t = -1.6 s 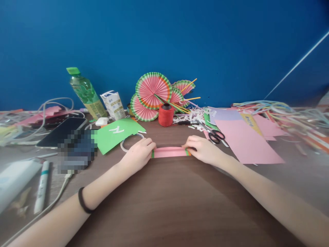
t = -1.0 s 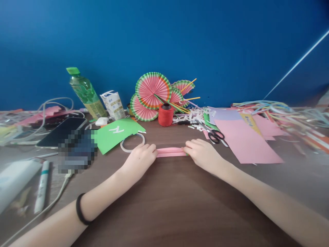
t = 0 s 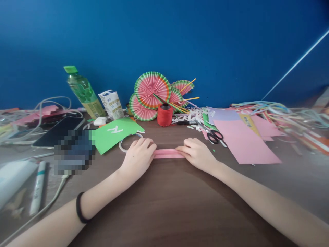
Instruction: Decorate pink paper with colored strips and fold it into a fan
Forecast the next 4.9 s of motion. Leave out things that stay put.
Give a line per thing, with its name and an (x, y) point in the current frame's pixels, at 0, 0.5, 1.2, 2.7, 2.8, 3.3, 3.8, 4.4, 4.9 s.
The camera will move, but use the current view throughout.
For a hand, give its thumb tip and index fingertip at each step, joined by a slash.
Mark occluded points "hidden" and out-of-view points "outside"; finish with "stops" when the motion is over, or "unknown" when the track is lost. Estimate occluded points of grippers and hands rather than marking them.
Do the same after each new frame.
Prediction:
left hand: (152, 152)/(152, 153) (153, 156)/(157, 156) (158, 158)/(157, 158) (155, 150)/(156, 154) (155, 149)/(156, 155) (155, 150)/(158, 152) (156, 153)/(168, 150) (158, 150)/(159, 154) (157, 153)/(155, 161)
right hand: (180, 150)/(177, 150) (180, 154)/(180, 155) (181, 156)/(177, 156) (181, 150)/(180, 151) (181, 150)/(181, 152) (181, 150)/(181, 152) (180, 150)/(183, 150) (181, 149)/(183, 154) (182, 151)/(184, 156)

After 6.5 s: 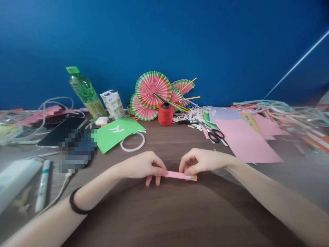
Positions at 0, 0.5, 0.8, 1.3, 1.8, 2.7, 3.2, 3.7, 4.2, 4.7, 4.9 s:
pleated pink paper with green and orange trim: (173, 175) (172, 169) (170, 167) (171, 167) (170, 145) (159, 126) stops
pink paper sheet: (246, 140) (246, 140) (246, 140) (246, 140) (246, 140) (246, 140) (246, 140) (253, 141) (252, 140) (253, 137) (227, 122)
left hand: (167, 175)/(164, 182) (162, 169)/(165, 172) (157, 168)/(162, 168) (155, 169)/(165, 161) (153, 144)/(158, 144) (146, 143)/(153, 141) stops
right hand: (187, 176)/(182, 176) (186, 173)/(181, 172) (188, 168)/(183, 167) (190, 167)/(176, 165) (187, 146)/(178, 143) (175, 127)/(171, 126) (199, 125)/(197, 121) (217, 125)/(218, 122) (216, 125)/(219, 126) (220, 115)/(221, 114) (201, 118)/(199, 116)

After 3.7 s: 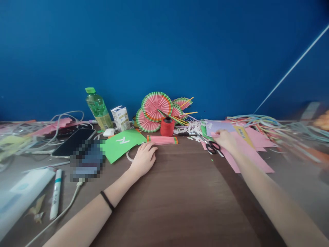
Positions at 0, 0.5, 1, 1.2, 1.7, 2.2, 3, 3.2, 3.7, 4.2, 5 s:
pink paper sheet: (246, 152) (244, 152) (244, 149) (220, 138) (173, 169) (172, 178) (171, 178) stops
green paper sheet: (122, 144) (122, 144) (122, 144) (122, 144) (122, 144) (122, 144) (123, 144) (123, 143) (123, 143) (122, 141) (129, 128)
thin white tape roll: (134, 153) (134, 153) (134, 153) (134, 153) (134, 153) (136, 151) (141, 147) stops
left hand: (153, 153)/(158, 150) (153, 154)/(158, 151) (153, 154)/(159, 151) (152, 154)/(158, 150) (146, 150)/(155, 147) (147, 150)/(153, 147) (145, 150)/(148, 150) (145, 150)/(146, 148) (147, 157)/(145, 156) (138, 148)/(136, 146) (125, 135)/(129, 135)
right hand: (215, 137)/(215, 134) (213, 137)/(216, 138) (216, 129)/(217, 128) (200, 133)/(198, 130) (161, 177)/(156, 168) (160, 190)/(151, 172) unknown

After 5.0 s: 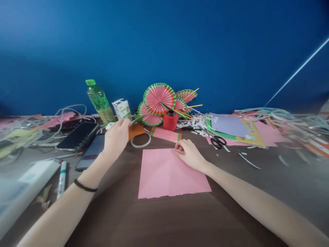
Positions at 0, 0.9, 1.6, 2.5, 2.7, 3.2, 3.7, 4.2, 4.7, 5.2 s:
green paper sheet: (131, 121) (146, 124) (163, 139) (209, 117) (210, 117) (207, 124) stops
orange paper sheet: (135, 131) (135, 131) (135, 131) (128, 131) (128, 131) (138, 121) (142, 130) (135, 121) (133, 120) (132, 125)
black-handled scissors: (217, 141) (217, 141) (217, 141) (217, 141) (217, 141) (217, 141) (217, 141) (222, 141) (184, 148) (184, 147)
left hand: (126, 128)/(130, 128) (135, 132)/(140, 125) (151, 140)/(153, 136) (134, 139)/(132, 137) (132, 138)/(131, 137) (128, 125)/(127, 125) (129, 126)/(127, 122) (130, 125)/(127, 119) (131, 128)/(129, 119) (131, 128)/(130, 120)
right hand: (177, 152)/(177, 151) (175, 151)/(175, 149) (179, 145)/(177, 140) (220, 124)/(219, 117) (218, 124)/(218, 118) (217, 139)/(216, 134) unknown

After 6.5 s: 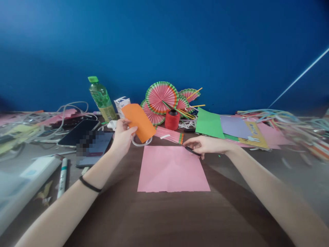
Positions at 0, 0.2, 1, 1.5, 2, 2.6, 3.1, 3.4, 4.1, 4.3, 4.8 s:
orange paper sheet: (139, 123) (147, 124) (146, 124) (147, 122) (151, 124) stops
black-handled scissors: (188, 148) (187, 145) (180, 146) (183, 143) (180, 143) stops
left hand: (137, 128)/(129, 123) (140, 129)/(131, 120) (142, 132)/(141, 123) (142, 130)/(140, 122) (146, 132)/(145, 124) stops
right hand: (193, 153)/(182, 147) (188, 149)/(183, 146) (181, 158)/(179, 151) (179, 149)/(179, 145) stops

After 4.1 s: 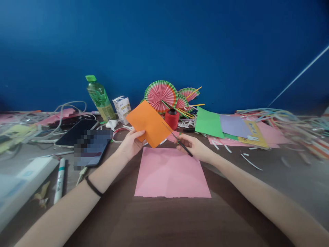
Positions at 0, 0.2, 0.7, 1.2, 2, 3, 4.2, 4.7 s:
orange paper sheet: (149, 123) (149, 123) (149, 123) (149, 124) (149, 126) (148, 124) (158, 133) (158, 132)
left hand: (145, 132)/(144, 123) (145, 132)/(144, 124) (145, 132)/(144, 125) (145, 132)/(144, 125) (144, 130)/(144, 124) (144, 129)/(145, 124) (153, 137)/(154, 132) (153, 137)/(154, 132)

